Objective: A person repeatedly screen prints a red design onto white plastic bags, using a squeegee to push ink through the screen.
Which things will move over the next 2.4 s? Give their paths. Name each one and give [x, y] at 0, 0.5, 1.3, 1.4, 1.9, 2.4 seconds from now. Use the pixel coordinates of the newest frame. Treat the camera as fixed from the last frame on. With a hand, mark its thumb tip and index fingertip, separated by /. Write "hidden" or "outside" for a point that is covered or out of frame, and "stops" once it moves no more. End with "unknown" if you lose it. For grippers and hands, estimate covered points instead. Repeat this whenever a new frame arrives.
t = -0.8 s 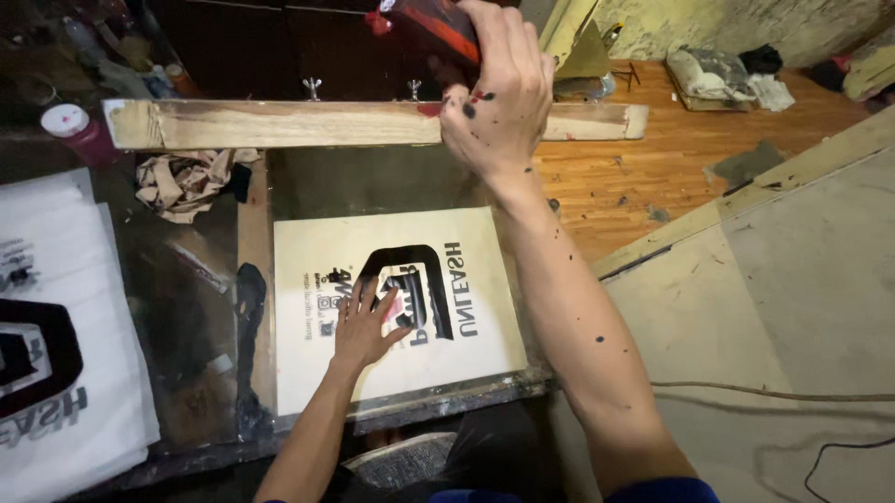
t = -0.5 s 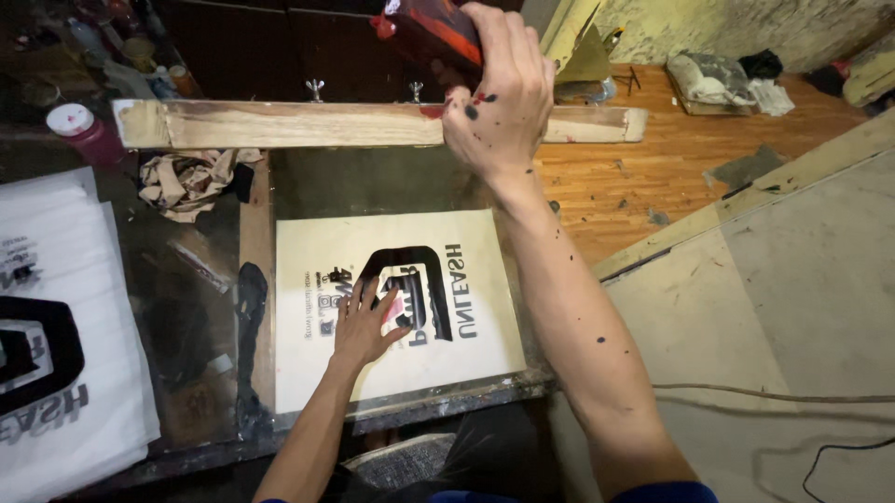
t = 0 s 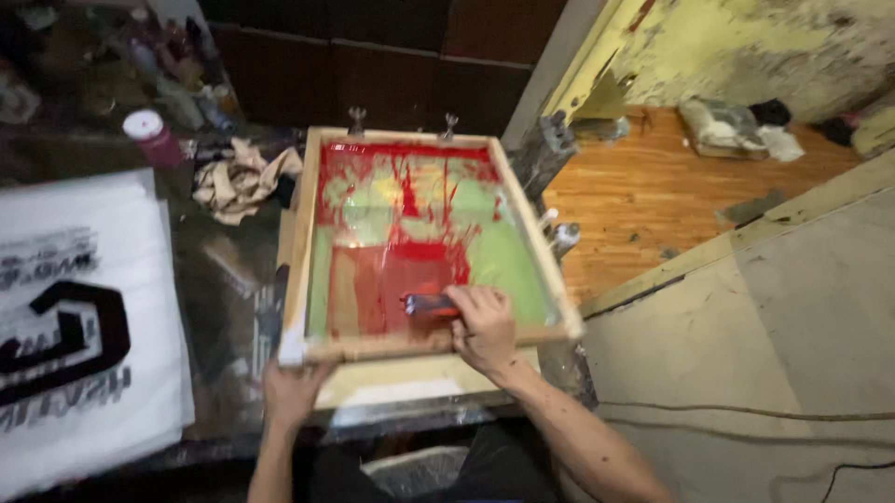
wooden screen printing frame: [420, 243] [411, 260] [412, 255] [413, 249] [411, 173] [423, 180]
red ink-stained squeegee: [435, 305] [413, 337] [417, 326] [438, 338] [456, 123] [463, 105]
white printed plastic bag: hidden hidden hidden hidden [401, 309] [207, 353]
left hand: [344, 364]/[299, 349] [354, 393]/[307, 401] [352, 385]/[305, 396] [344, 367]/[300, 365] [296, 333]/[291, 324] [315, 335]/[313, 333]
right hand: [459, 318]/[450, 290] [436, 345]/[415, 332] [431, 335]/[425, 314] [454, 352]/[449, 324] [492, 173]/[483, 129] [493, 150]/[493, 105]

